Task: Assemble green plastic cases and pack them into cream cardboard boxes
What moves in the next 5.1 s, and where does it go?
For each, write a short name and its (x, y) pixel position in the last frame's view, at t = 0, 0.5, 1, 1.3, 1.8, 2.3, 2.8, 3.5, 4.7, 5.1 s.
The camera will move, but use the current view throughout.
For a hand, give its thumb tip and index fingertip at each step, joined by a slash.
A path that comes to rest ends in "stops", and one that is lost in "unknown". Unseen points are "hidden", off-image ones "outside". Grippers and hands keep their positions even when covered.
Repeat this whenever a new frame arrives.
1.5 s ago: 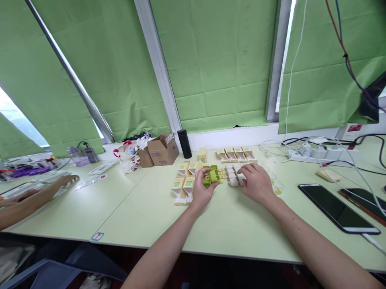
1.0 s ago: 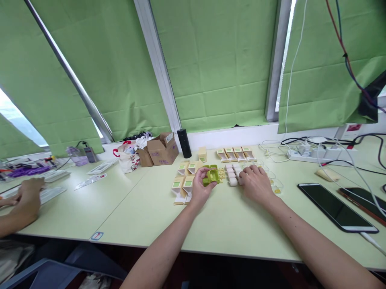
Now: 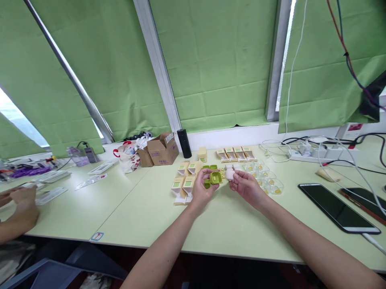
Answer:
small white rounded insert: (230, 173) (230, 176) (232, 177) (229, 175) (227, 178) (228, 180) (227, 180) (225, 177) (223, 182) (223, 182)
left hand: (220, 185)/(212, 173) (221, 185)/(213, 173) (221, 186)/(215, 174) (219, 183)/(214, 171) (220, 187)/(220, 173) (224, 189)/(221, 175) (225, 189)/(222, 176) (223, 182)/(221, 170) (224, 182)/(224, 170) (223, 181)/(224, 171)
right hand: (233, 175)/(231, 175) (230, 180)/(231, 174) (228, 181)/(228, 175) (231, 180)/(227, 171) (227, 180)/(225, 178) (226, 180)/(225, 182) (226, 180)/(226, 183) (227, 179)/(227, 181) (225, 186)/(220, 177) (225, 185)/(219, 178)

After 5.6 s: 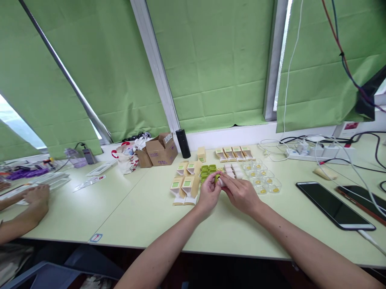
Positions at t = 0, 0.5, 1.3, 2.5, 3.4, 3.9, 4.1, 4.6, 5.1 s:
small white rounded insert: (220, 182) (221, 181) (220, 182) (222, 177) (224, 175) (223, 177) (223, 177) (222, 179) (217, 176)
left hand: (222, 180)/(221, 172) (222, 180)/(221, 172) (225, 181)/(223, 174) (219, 179)/(218, 169) (217, 185)/(222, 173) (220, 186)/(222, 174) (222, 184)/(220, 173) (219, 177)/(219, 177) (212, 173)/(214, 182)
right hand: (223, 185)/(217, 177) (224, 184)/(217, 176) (224, 184)/(217, 177) (225, 183)/(223, 173) (226, 177)/(225, 173) (228, 174)/(226, 182) (230, 173)/(227, 183) (231, 172)/(229, 182) (269, 172)/(266, 169)

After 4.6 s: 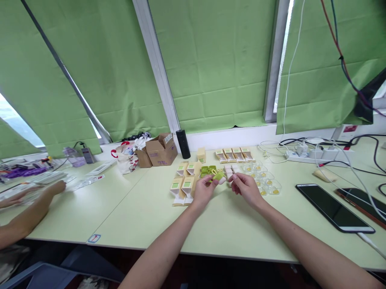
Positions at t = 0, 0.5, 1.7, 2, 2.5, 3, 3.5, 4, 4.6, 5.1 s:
green plastic case: (218, 176) (213, 173) (207, 170) (207, 169) (207, 164) (212, 169) (215, 171) (216, 172) (218, 174) (219, 175)
small white rounded insert: (222, 180) (217, 177) (211, 172) (210, 172) hidden hidden hidden hidden hidden hidden
clear plastic cover with yellow sticker: (274, 189) (274, 189) (225, 170) (225, 174) (223, 183) (222, 179) stops
left hand: (219, 178)/(219, 178) (213, 173)/(214, 183) (206, 170)/(209, 178) (206, 170)/(209, 176) (209, 164)/(209, 166) (213, 169)/(214, 170) (216, 171)/(215, 171) (216, 172)/(216, 170) (217, 174)/(216, 171) (219, 176)/(217, 170)
right hand: (232, 173)/(230, 183) (270, 174)/(267, 170) (231, 168)/(232, 166) (229, 171)/(228, 172) (218, 187)/(221, 177) (224, 176)/(226, 174) (229, 174)/(226, 174) (228, 175)/(226, 174) (222, 181)/(224, 173) (220, 184)/(222, 172)

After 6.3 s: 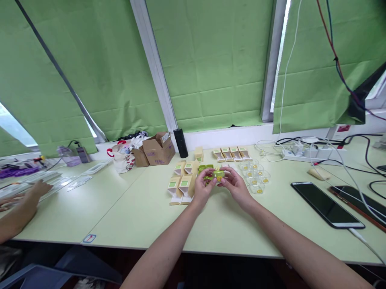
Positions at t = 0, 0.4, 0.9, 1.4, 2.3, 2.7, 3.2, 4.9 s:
green plastic case: (219, 174) (219, 172) (222, 171) (219, 173) (221, 184) (221, 187) stops
clear plastic cover with yellow sticker: (219, 179) (220, 177) (222, 175) (220, 177) (221, 190) (221, 193) stops
left hand: (219, 178)/(215, 171) (216, 176)/(214, 168) (216, 175)/(214, 171) (219, 180)/(214, 168) (223, 192)/(222, 180) (224, 195)/(222, 183) (224, 196)/(222, 183) (212, 160)/(218, 151)
right hand: (220, 178)/(220, 171) (224, 175)/(222, 168) (229, 173)/(224, 166) (222, 179)/(228, 165) (236, 170)/(238, 166) stops

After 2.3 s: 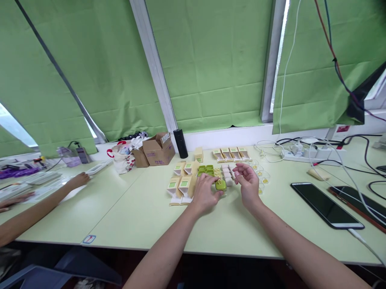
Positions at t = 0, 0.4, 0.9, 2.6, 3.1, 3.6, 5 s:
cream cardboard box: (217, 154) (217, 154) (217, 154) (217, 151) (221, 150) (231, 163) (218, 180)
left hand: (222, 193)/(221, 180) (224, 195)/(222, 184) (224, 197)/(222, 183) (212, 161)/(217, 152) (203, 187)/(217, 169) (203, 197)/(215, 187) (210, 179)/(214, 174)
right hand: (235, 170)/(237, 166) (234, 171)/(236, 166) (234, 171)/(236, 167) (234, 170)/(235, 167) (232, 163)/(231, 163) (231, 165)/(229, 163) (231, 176)/(227, 164)

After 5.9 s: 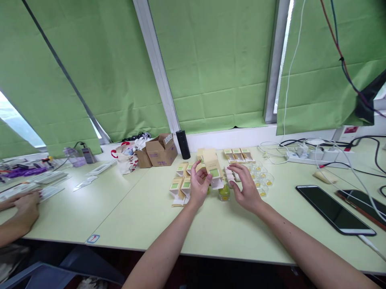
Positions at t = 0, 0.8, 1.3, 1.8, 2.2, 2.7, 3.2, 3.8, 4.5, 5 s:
cream cardboard box: (212, 167) (221, 173) (221, 173) (220, 175) (220, 175) (222, 174) (225, 172) (222, 171) stops
left hand: (211, 174)/(201, 162) (213, 176)/(209, 168) (219, 182)/(217, 171) (218, 180)/(216, 171) (217, 180)/(216, 172) (219, 181)/(217, 173) (227, 195)/(220, 167) (221, 184)/(216, 169) (218, 180)/(214, 170) (218, 180)/(214, 171)

